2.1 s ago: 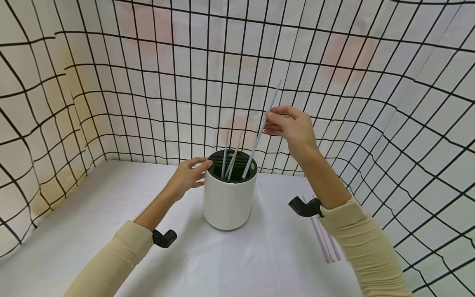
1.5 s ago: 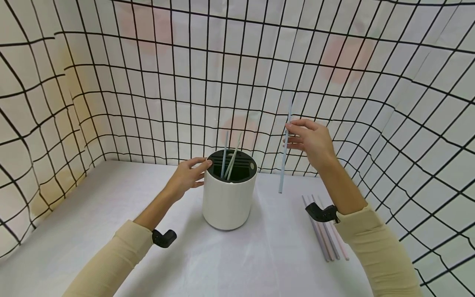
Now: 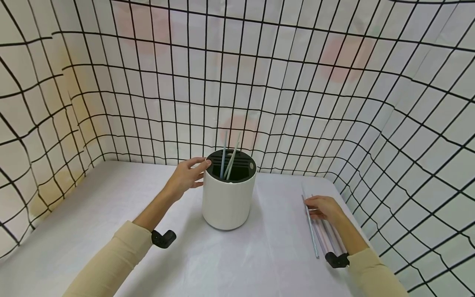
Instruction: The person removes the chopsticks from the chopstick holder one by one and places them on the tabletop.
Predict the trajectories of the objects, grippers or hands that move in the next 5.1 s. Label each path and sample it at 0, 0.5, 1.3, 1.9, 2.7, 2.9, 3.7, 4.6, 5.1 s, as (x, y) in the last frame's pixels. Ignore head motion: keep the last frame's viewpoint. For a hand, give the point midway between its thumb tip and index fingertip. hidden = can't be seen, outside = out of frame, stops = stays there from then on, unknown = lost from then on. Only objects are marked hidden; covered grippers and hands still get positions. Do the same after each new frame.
pale green chopstick: (234, 157) (234, 157) (234, 157) (234, 157) (234, 157) (234, 156) (238, 151) (261, 130) (288, 139)
right hand: (307, 202) (307, 207) (308, 206) (288, 170) (238, 160) (236, 161) (239, 155) (270, 113) (293, 123)

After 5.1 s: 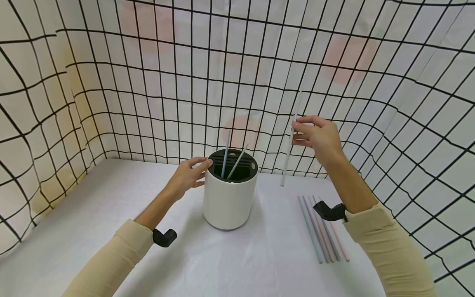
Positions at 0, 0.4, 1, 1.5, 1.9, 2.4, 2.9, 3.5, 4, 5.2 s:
pale green chopstick: (291, 139) (297, 164) (302, 197) (305, 219) (306, 228) stops
right hand: (296, 123) (300, 147) (304, 178) (304, 200) (303, 210) (303, 212) (304, 211) (292, 180) (256, 156) (243, 151)

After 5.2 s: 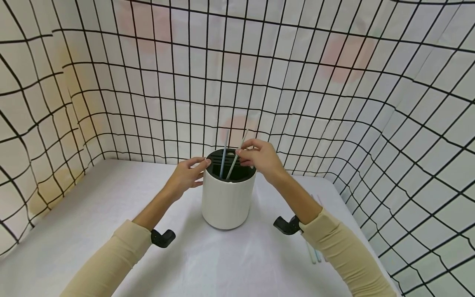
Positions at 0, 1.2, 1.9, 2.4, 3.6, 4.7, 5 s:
pale green chopstick: (237, 154) (279, 134) (302, 173) (301, 205) (300, 234) stops
right hand: (241, 151) (288, 111) (302, 152) (299, 182) (296, 211) (287, 166) (262, 156)

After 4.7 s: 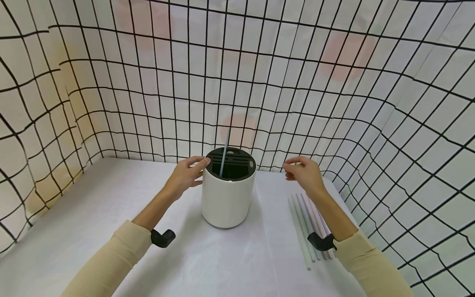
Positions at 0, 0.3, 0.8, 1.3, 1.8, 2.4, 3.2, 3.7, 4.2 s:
light blue chopstick: (225, 151) (225, 151) (225, 151) (224, 151) (225, 150) (247, 134) (276, 150) (286, 182) (294, 215)
right hand: (287, 165) (262, 154) (229, 159) (226, 161) (227, 157) (253, 126) (279, 139) (286, 167) (291, 196)

